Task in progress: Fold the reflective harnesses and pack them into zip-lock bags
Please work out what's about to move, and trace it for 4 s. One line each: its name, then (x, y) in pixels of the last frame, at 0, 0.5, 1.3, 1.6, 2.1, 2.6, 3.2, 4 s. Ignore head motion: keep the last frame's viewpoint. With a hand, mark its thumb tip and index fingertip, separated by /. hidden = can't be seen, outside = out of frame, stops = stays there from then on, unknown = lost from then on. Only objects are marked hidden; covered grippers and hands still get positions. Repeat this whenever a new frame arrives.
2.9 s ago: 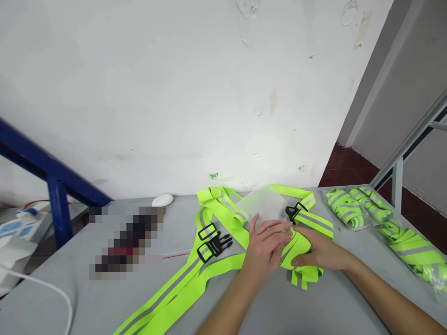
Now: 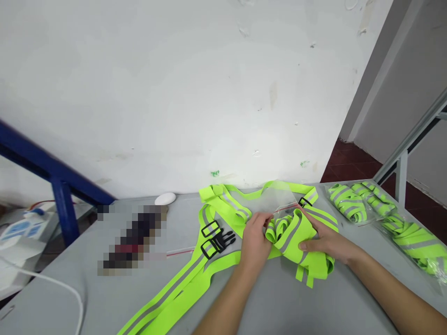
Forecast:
folded neon reflective harness: (300, 244) (296, 238) (300, 230) (302, 228) (295, 229) (296, 239) (297, 236) (291, 233)
clear zip-lock bag: (277, 201) (275, 199) (282, 198) (276, 202) (270, 202) (265, 204) (274, 201) (267, 203)
left hand: (269, 226)/(276, 221) (271, 223)/(280, 219) (277, 222)/(281, 222) (289, 231)/(295, 234) (283, 225)/(284, 231) (293, 230)/(293, 237) (287, 223)/(289, 228) (280, 224)/(285, 227)
right hand: (300, 244)/(298, 206) (292, 234)/(297, 202) (301, 222)/(303, 202) (301, 222)/(308, 201) (295, 232)/(296, 213) (297, 231)/(285, 230) (303, 222)/(296, 223) (288, 236)/(291, 218)

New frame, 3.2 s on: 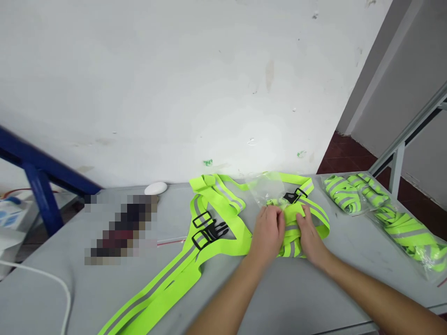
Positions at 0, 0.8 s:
right hand: (297, 212)/(290, 214) (281, 227)/(285, 209)

